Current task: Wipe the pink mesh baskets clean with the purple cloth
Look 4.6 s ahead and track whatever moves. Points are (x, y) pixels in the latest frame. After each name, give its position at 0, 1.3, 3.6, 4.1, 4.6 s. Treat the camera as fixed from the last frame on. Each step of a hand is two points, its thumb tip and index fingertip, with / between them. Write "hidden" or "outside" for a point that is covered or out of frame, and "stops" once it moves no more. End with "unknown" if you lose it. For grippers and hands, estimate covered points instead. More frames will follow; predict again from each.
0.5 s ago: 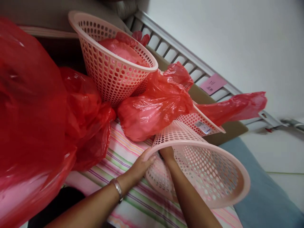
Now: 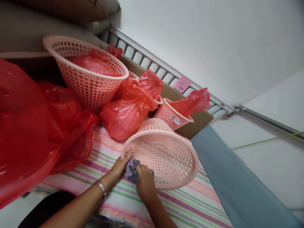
pink mesh basket: (159, 152) (172, 179) (185, 181) stops
purple cloth: (133, 170) (174, 188) hidden hidden (117, 162)
empty red plastic bag: (76, 142) (76, 142) hidden hidden (64, 139)
left hand: (132, 153)/(135, 150) (154, 210)/(147, 189) unknown
right hand: (141, 179)/(135, 172) (174, 194)/(175, 183) unknown

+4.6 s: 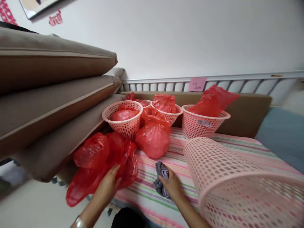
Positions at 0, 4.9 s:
pink mesh basket: (242, 187) (267, 202)
purple cloth: (161, 179) (200, 204)
empty red plastic bag: (123, 165) (300, 218)
left hand: (119, 174)/(122, 164) (256, 205)/(254, 197)
right hand: (161, 176)/(165, 166) outside

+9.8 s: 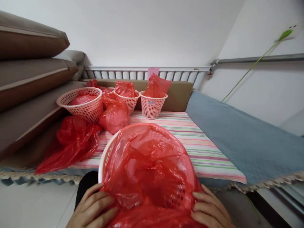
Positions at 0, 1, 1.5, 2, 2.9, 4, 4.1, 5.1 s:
pink mesh basket: (148, 174) (154, 171) (154, 174) (153, 174) (152, 174) (148, 173) (147, 171) (144, 149)
empty red plastic bag: (151, 177) (157, 172) (154, 174) (152, 174) (152, 174) (148, 174) (147, 172) (143, 151)
left hand: outside/(119, 209) (122, 203)/(124, 207) (101, 164)/(100, 162) (103, 157)/(100, 164) (124, 145)/(123, 132) (115, 137)/(112, 139) (114, 133)/(113, 128) (116, 139)/(118, 128)

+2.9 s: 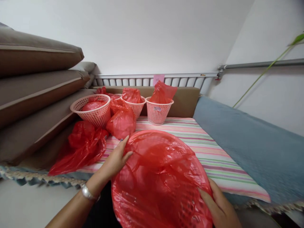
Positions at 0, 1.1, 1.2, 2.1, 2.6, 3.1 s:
pink mesh basket: (161, 182) (156, 181) (155, 178) (152, 156) (152, 157) (149, 159)
empty red plastic bag: (161, 182) (156, 182) (155, 180) (151, 157) (152, 159) (148, 160)
left hand: (132, 151)/(131, 138) (123, 143)/(120, 144) (123, 138)/(121, 134) (123, 144)/(126, 133) (123, 144)/(126, 133) (122, 146)/(124, 135)
right hand: (199, 185)/(195, 173) (193, 168)/(186, 156) (191, 160)/(184, 151) (174, 179)/(167, 172) (183, 200)/(174, 205) (167, 199)/(158, 199)

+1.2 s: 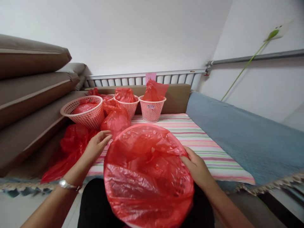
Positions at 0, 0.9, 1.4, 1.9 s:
pink mesh basket: (149, 175) (144, 153) (145, 155) (143, 156)
empty red plastic bag: (149, 176) (144, 155) (145, 156) (142, 158)
left hand: (115, 139)/(114, 134) (117, 144)/(119, 134) stops
right hand: (181, 154)/(175, 146) (164, 174)/(157, 167) (173, 192)/(165, 197) (161, 193)/(152, 194)

